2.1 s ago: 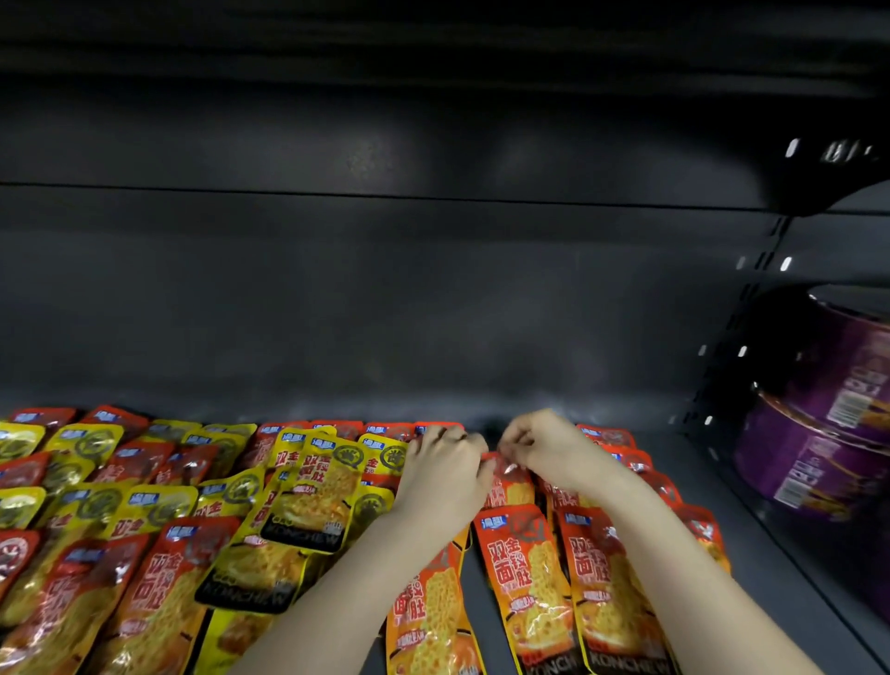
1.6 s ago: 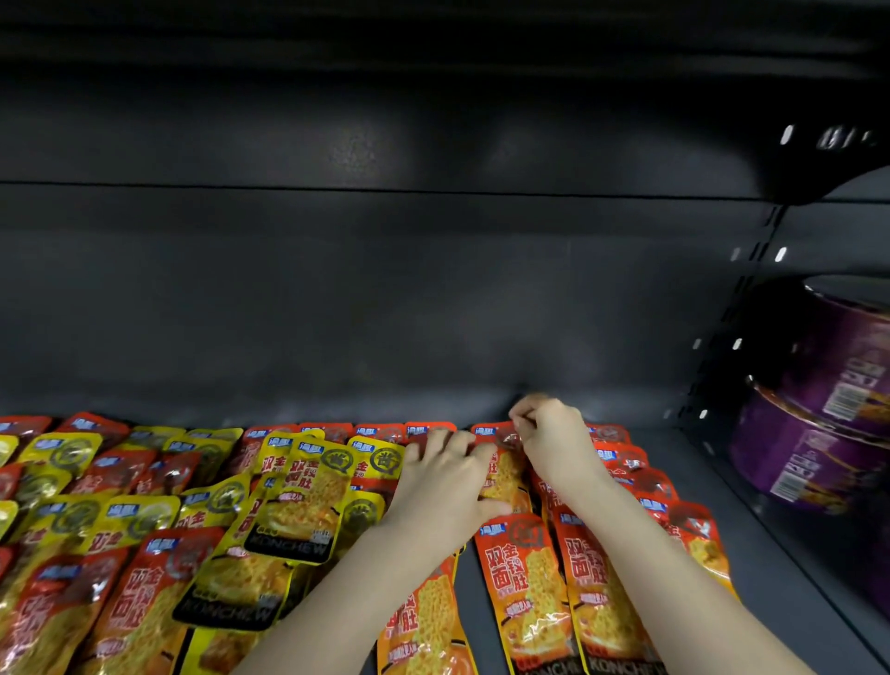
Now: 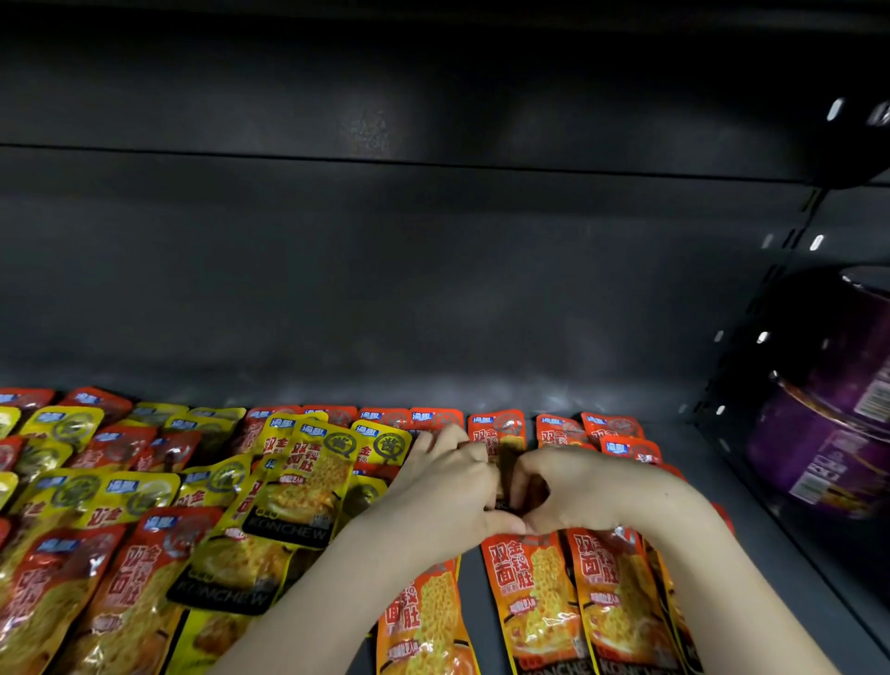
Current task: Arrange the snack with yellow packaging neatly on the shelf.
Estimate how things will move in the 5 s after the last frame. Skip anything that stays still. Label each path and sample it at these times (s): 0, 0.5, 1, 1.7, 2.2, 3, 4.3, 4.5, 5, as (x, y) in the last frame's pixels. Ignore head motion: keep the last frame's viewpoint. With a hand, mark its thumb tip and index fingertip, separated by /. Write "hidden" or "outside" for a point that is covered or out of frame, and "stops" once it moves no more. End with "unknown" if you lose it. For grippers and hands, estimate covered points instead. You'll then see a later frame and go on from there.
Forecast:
red Konchew snack packet: (534, 601) (535, 599) (519, 559) (509, 505) (495, 515) stops
red Konchew snack packet: (424, 622) (424, 622) (424, 622) (424, 622) (424, 622) (424, 622) (423, 658) (421, 660) (422, 602)
left hand: (530, 518)/(487, 495) (521, 496)/(485, 479) (517, 465)/(505, 461) (513, 478)/(490, 426) (498, 419)/(487, 399) (420, 464)/(416, 434) (437, 623)/(428, 508) outside/(437, 517) (438, 665)/(423, 563)
right hand: (511, 527)/(509, 504) (509, 518)/(521, 499) (514, 457)/(514, 464) (537, 427)/(521, 434) (540, 410)/(524, 406) (447, 456)/(457, 446) (438, 526)/(440, 499) (431, 543)/(431, 503) (455, 495)/(455, 478)

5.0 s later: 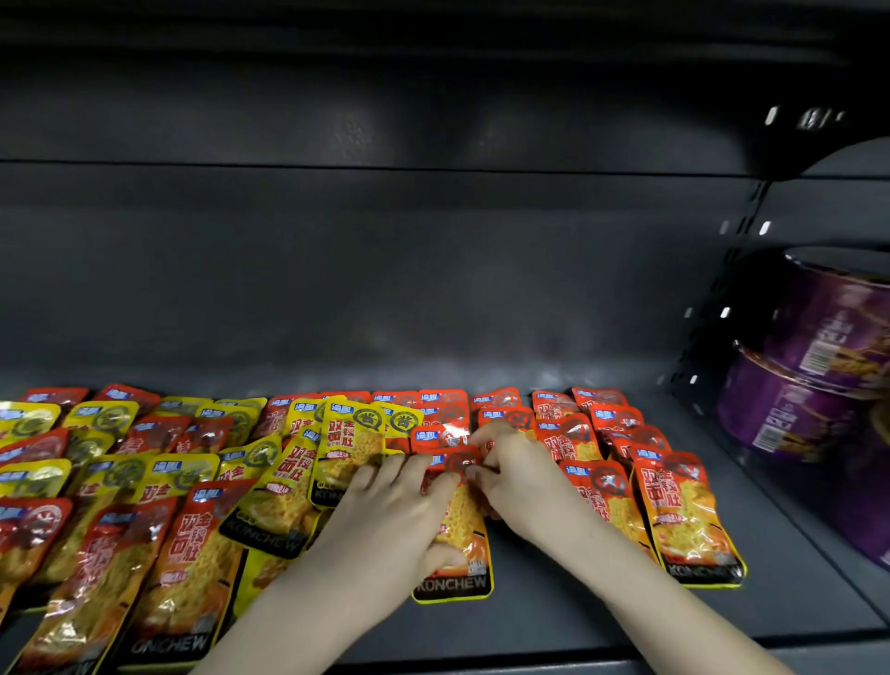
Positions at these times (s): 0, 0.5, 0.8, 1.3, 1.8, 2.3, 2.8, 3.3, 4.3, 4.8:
red Konchew snack packet: (453, 526) (498, 521) (498, 521) (498, 521) (498, 521) (498, 521) (498, 521) (498, 521) (498, 521) (467, 523)
red Konchew snack packet: (609, 508) (609, 508) (609, 508) (609, 508) (609, 508) (609, 508) (609, 508) (634, 517) (630, 479) (630, 479)
red Konchew snack packet: (569, 440) (569, 440) (569, 440) (569, 440) (569, 440) (571, 443) (573, 433) (564, 420) stops
left hand: (462, 595)/(443, 516) (544, 482)/(529, 438) (569, 438)/(550, 412) (569, 450)/(548, 428) (546, 410)/(538, 394) (552, 427)/(543, 406) (569, 424)/(560, 406) (597, 517)/(563, 442) (521, 389)/(518, 373) (470, 497)/(451, 437)
right hand: (467, 458)/(465, 444) (559, 431)/(547, 423) (582, 412)/(575, 417) (573, 411)/(549, 400) (594, 388)/(579, 384) (573, 417)/(567, 404) (586, 395)/(578, 388) (585, 476)/(589, 454) (573, 400)/(577, 397) (451, 453)/(460, 438)

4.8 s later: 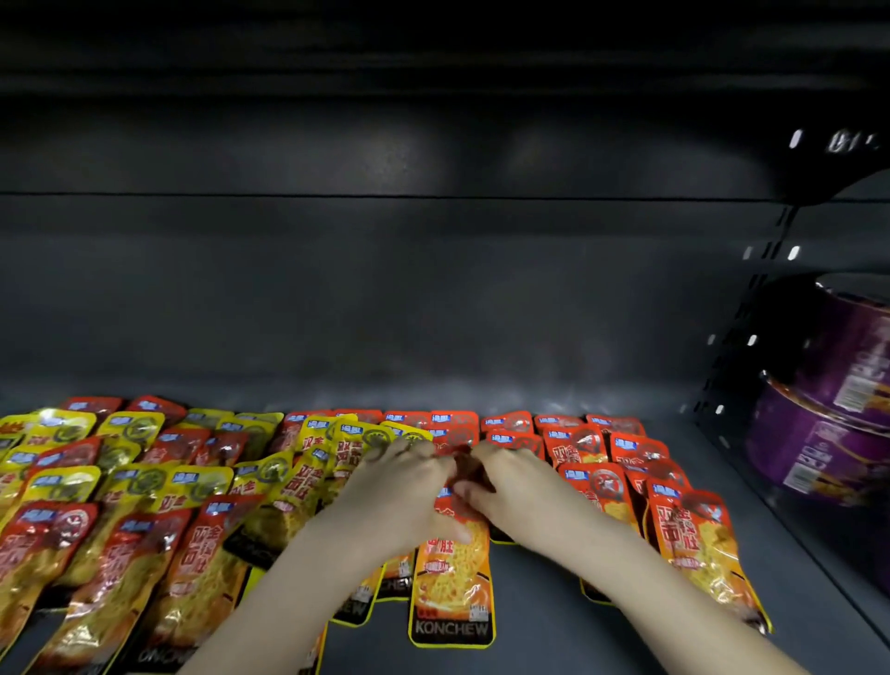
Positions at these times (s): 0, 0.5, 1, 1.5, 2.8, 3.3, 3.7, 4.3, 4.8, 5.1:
red Konchew snack packet: (452, 560) (498, 545) (526, 517) (509, 553) (509, 553) (509, 553) hidden hidden hidden hidden
red Konchew snack packet: (446, 461) (446, 461) (446, 461) (452, 513) (557, 584) (545, 588) stops
red Konchew snack packet: (396, 571) (396, 571) (396, 571) (396, 571) (396, 571) (396, 571) (396, 571) (396, 571) (389, 516) (446, 494)
yellow Konchew snack packet: (350, 457) (350, 457) (350, 457) (350, 457) (350, 457) (350, 457) (352, 454) (312, 443) (296, 456) (315, 469)
left hand: (473, 524)/(458, 461) (516, 474)/(501, 435) (521, 455)/(515, 421) (453, 450)/(458, 428) (522, 471)/(530, 458) (480, 455)/(491, 435) (439, 487)/(418, 435) (384, 463)/(382, 434) (416, 438)/(411, 411) (437, 425)/(437, 408)
right hand: (456, 478)/(467, 463) (507, 446)/(504, 465) (539, 443)/(536, 440) (510, 443)/(509, 443) (549, 504)/(542, 491) (545, 475)/(550, 465) (450, 447)/(443, 465) (412, 455)/(427, 469) (426, 439)/(413, 449) (481, 422)/(471, 442)

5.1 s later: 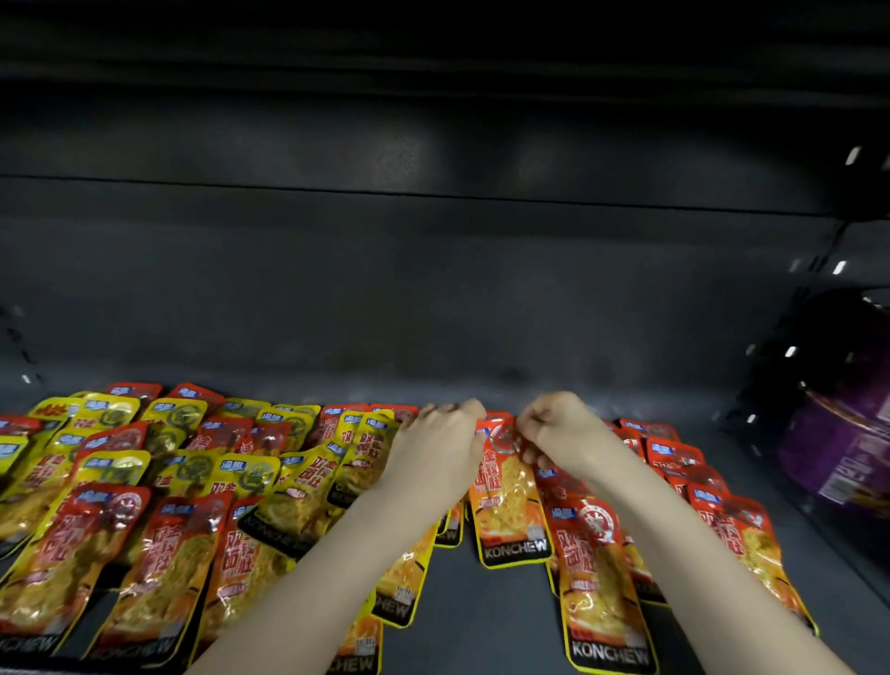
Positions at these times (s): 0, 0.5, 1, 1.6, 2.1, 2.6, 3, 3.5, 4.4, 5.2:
red Konchew snack packet: (505, 490) (501, 516) (491, 526) stops
yellow Konchew snack packet: (362, 459) (362, 459) (362, 459) (341, 441) (328, 441) (324, 451) (325, 486) (333, 478) (327, 441) (314, 428)
yellow Konchew snack packet: (295, 501) (295, 501) (295, 501) (295, 501) (295, 501) (295, 501) (295, 501) (251, 493) (269, 455) (207, 478)
yellow Konchew snack packet: (405, 571) (405, 571) (405, 571) (405, 571) (405, 571) (405, 571) (405, 571) (384, 558) (365, 526) (251, 619)
yellow Konchew snack packet: hidden hidden hidden hidden hidden (405, 430) (387, 438) stops
yellow tofu snack packet: (327, 588) (327, 588) (327, 588) (327, 588) (327, 588) (327, 588) (327, 588) (327, 588) (327, 588) (167, 577)
left hand: (484, 423)/(482, 406) (474, 444)/(494, 420) (469, 457)/(450, 416) (430, 446)/(424, 410) (420, 433)/(414, 392) (420, 430)/(414, 395) (371, 408)/(380, 394) (348, 463)/(314, 432) (315, 458)/(323, 412) (333, 498)/(339, 445)
right hand: (523, 421)/(517, 441) (528, 445)/(530, 456) (502, 403)/(505, 413) (461, 446)/(460, 450) (442, 446)/(447, 408) (453, 442)/(442, 410) (446, 432)/(434, 420) (380, 539)/(386, 448) (371, 480)/(374, 442) (377, 465)/(369, 451)

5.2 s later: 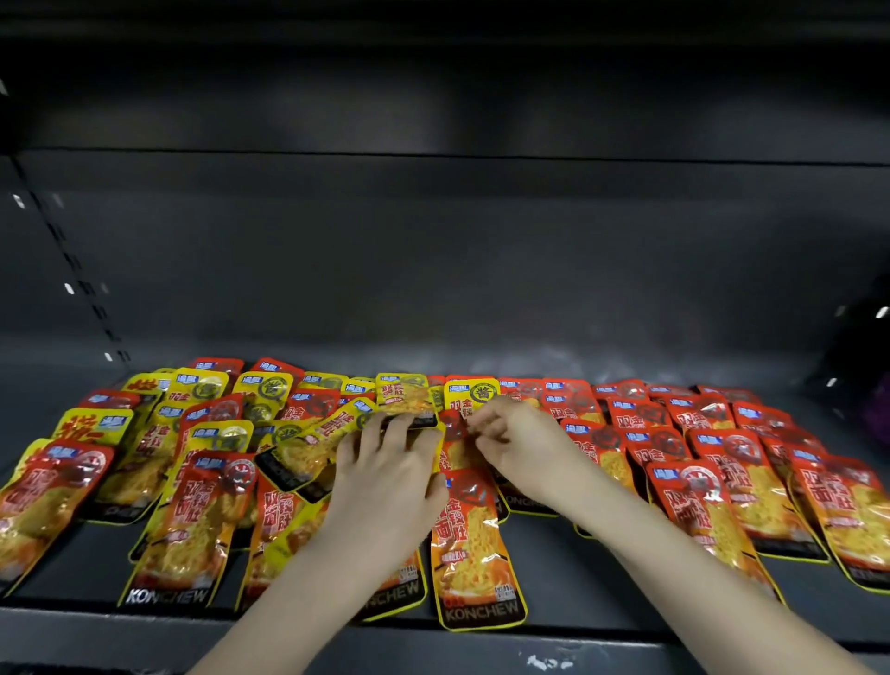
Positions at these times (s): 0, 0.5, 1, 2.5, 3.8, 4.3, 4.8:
red Konchew snack packet: (706, 522) (706, 522) (706, 522) (706, 522) (706, 522) (749, 547) (712, 531)
red Konchew snack packet: (473, 550) (469, 550) (472, 558) (627, 529) (625, 529) (642, 528) (642, 528)
red Konchew snack packet: (456, 443) (474, 465) stops
yellow Konchew snack packet: (396, 571) (399, 576) hidden (407, 480) stops
yellow tofu snack packet: (299, 536) (316, 514) stops
left hand: (443, 461)/(439, 411) (424, 506)/(421, 459) (445, 547)/(436, 502) (597, 448)/(593, 441) (608, 448)/(602, 429) (769, 528)/(764, 482) (745, 665)/(722, 574)
right hand: (479, 430)/(466, 417) (462, 485)/(480, 435) (486, 479)/(473, 458) (627, 442)/(619, 443) (601, 412)/(586, 397) (695, 446)/(680, 437) (687, 459)/(658, 438)

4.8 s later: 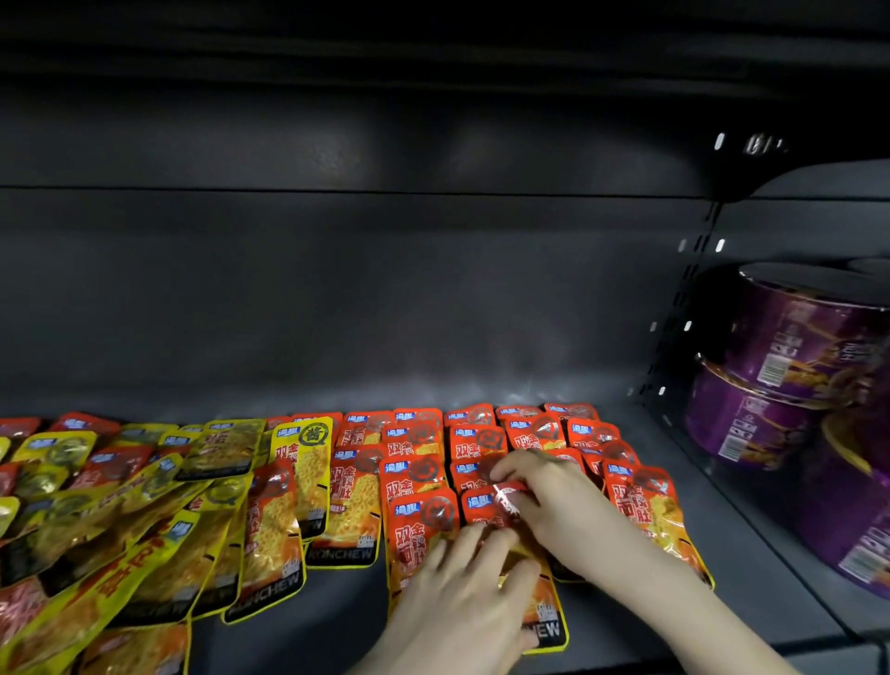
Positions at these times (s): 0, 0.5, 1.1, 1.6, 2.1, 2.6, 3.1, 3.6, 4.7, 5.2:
red Konchew snack packet: (270, 536) (270, 536) (270, 536) (270, 536) (270, 536) (270, 536) (269, 539) (269, 542) (467, 509) (586, 541)
left hand: outside/(523, 608) (509, 478)/(510, 460) (472, 449)/(460, 442) (477, 441)/(468, 440) (507, 458)/(491, 458) (518, 494)/(496, 478) (345, 462)/(343, 451) (269, 557)/(264, 529) (466, 509)/(456, 451) (579, 523)/(557, 459)
right hand: (507, 487)/(483, 468) (522, 433)/(511, 437) (504, 422)/(490, 417) (501, 421)/(484, 413) (508, 445)/(498, 443) (520, 445)/(503, 441) (420, 449)/(402, 452) (284, 494)/(293, 476) (475, 448)/(471, 418) (594, 483)/(595, 477)

